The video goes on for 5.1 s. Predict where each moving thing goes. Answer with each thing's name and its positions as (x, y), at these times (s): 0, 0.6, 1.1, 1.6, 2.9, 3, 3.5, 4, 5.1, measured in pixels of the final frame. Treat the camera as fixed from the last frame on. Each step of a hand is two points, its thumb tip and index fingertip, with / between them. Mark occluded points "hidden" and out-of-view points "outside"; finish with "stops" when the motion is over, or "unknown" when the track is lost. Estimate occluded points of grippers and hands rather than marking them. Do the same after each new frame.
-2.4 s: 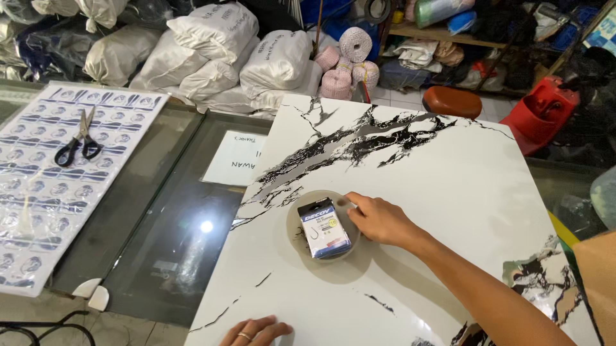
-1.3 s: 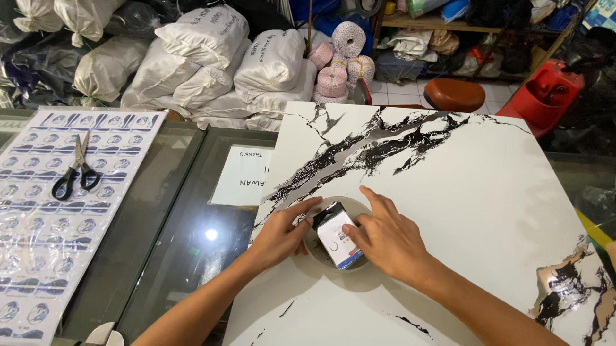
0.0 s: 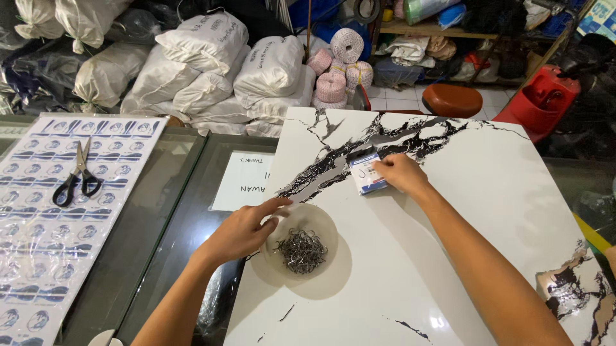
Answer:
small metal fish hook: hidden hidden hidden hidden (318, 232) (333, 228) (391, 235) hidden (383, 230)
left hand: (273, 223)/(293, 201) (271, 216)/(292, 200) (273, 219)/(290, 203) (291, 213)/(300, 208) (295, 215)/(298, 211) (298, 221)/(302, 215) (304, 228)/(308, 224) stops
right hand: (373, 165)/(378, 171) (362, 170)/(364, 159) (302, 250)/(316, 243) (311, 223)/(314, 228) (325, 232)/(326, 230) (334, 225)/(335, 224) (393, 233)/(387, 233) (382, 223)/(379, 224) (377, 177)/(385, 165)

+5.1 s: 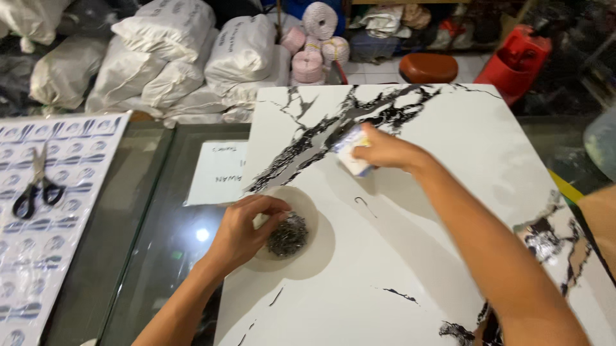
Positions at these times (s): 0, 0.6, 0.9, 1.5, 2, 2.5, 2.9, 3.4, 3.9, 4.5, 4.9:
stack of Decoy hook packets: (353, 152) (526, 227) (530, 224) stops
small metal fish hook: (364, 205) (364, 205) (364, 205) (330, 168) hidden hidden hidden hidden hidden hidden hidden
small metal fish hook: hidden hidden hidden (286, 212) (279, 207) (291, 183) (344, 155) (332, 154) (333, 159) stops
left hand: (285, 217)/(289, 212) (280, 217)/(285, 209) (281, 216)/(284, 211) (279, 215)/(284, 208) (278, 207)/(281, 198) (288, 181)/(288, 159) (307, 150)/(313, 147) (304, 168)/(326, 161) (305, 175)/(330, 167) (294, 170)/(325, 164) (297, 170)/(325, 159)
right hand: (354, 154)/(362, 141) (530, 226)/(539, 225) (414, 200)/(414, 195) (330, 169)/(341, 170) (312, 149)/(321, 152) (295, 186)/(296, 182) (345, 156)/(351, 156) (338, 146)/(338, 151) (331, 158)/(337, 166) (344, 162)/(341, 164) (340, 165)/(339, 166)

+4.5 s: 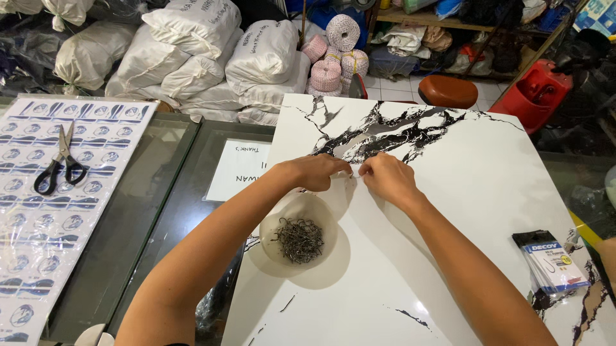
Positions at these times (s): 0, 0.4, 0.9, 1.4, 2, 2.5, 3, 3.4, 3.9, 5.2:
left hand: (316, 178)/(346, 175) (318, 177)/(346, 170) (323, 173)/(348, 173) (321, 172)/(350, 164) (349, 164)/(357, 164) (340, 162)/(348, 162) (343, 179)/(347, 179) (329, 180)/(351, 183) (289, 195)/(294, 188) (292, 193)/(305, 194)
right hand: (365, 176)/(362, 177) (362, 178)/(360, 179) (360, 173)/(359, 170) (353, 181)/(357, 177) (354, 182)/(361, 185) (358, 176)/(361, 175) (354, 162)/(353, 170) (351, 164)/(349, 165) (300, 230)/(299, 226) (304, 206)/(295, 206)

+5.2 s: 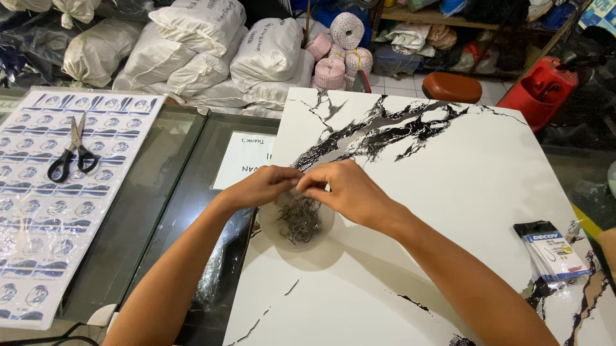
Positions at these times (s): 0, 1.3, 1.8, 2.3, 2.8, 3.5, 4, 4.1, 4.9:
left hand: (295, 183)/(308, 186) (310, 188)/(322, 191) (308, 189)/(316, 192) (307, 188)/(317, 191) (311, 189)/(324, 190) (312, 195)/(322, 191) (304, 205)/(307, 196) (302, 204)/(304, 199) (301, 202)/(303, 202)
right hand: (307, 194)/(298, 195) (344, 147)/(333, 141) (362, 168)/(358, 166) (356, 159)/(351, 159) (317, 187)/(309, 173) (325, 181)/(324, 181) (311, 192)/(309, 192) (312, 190)/(309, 189) (314, 195)/(312, 194)

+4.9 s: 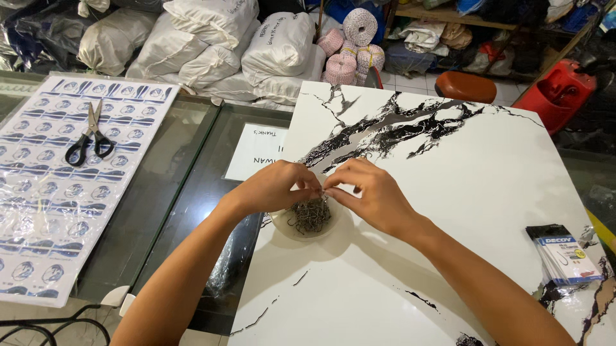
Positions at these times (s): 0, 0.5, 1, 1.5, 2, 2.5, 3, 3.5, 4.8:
small metal fish hook: (323, 192) (366, 166) (366, 160) hidden hidden hidden hidden hidden hidden
small metal fish hook: hidden hidden hidden hidden hidden (320, 177) (365, 164) (366, 157) hidden
left hand: (315, 195)/(317, 195) (309, 183)/(316, 180) (309, 181)/(316, 179) (302, 171)/(315, 169) (296, 168)/(311, 166) (294, 163)/(311, 161) (291, 160)/(307, 154) (291, 159)/(307, 155) (296, 167)/(313, 162)
right hand: (329, 188)/(327, 187) (370, 164)/(368, 162) (370, 155)/(369, 154) (347, 156)/(346, 154) (317, 201)/(311, 200) (327, 175)/(325, 177) (371, 160)/(370, 160) (372, 154)/(370, 154) (315, 198)/(320, 198)

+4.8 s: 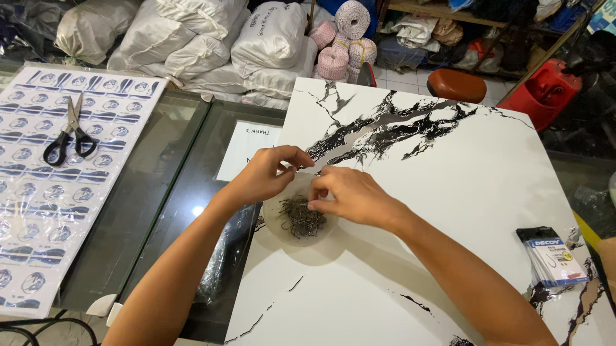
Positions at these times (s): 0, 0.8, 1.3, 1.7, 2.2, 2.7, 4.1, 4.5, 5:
small metal fish hook: hidden (312, 196) (320, 181) (362, 161) (359, 162) hidden hidden hidden hidden
left hand: (292, 169)/(310, 165) (305, 195)/(320, 174) (314, 203)/(326, 173) (313, 208)/(316, 195) (315, 213)/(312, 206) (311, 199)/(312, 200) (314, 198)/(318, 200) (315, 193)/(315, 196) (317, 210)/(320, 195)
right hand: (312, 202)/(317, 202) (317, 197)/(317, 195) (326, 181)/(324, 178) (366, 156)/(364, 153) (360, 159)/(360, 156) (340, 171)/(337, 165) (330, 186)/(331, 183) (320, 195)/(324, 199) (321, 192)/(318, 195)

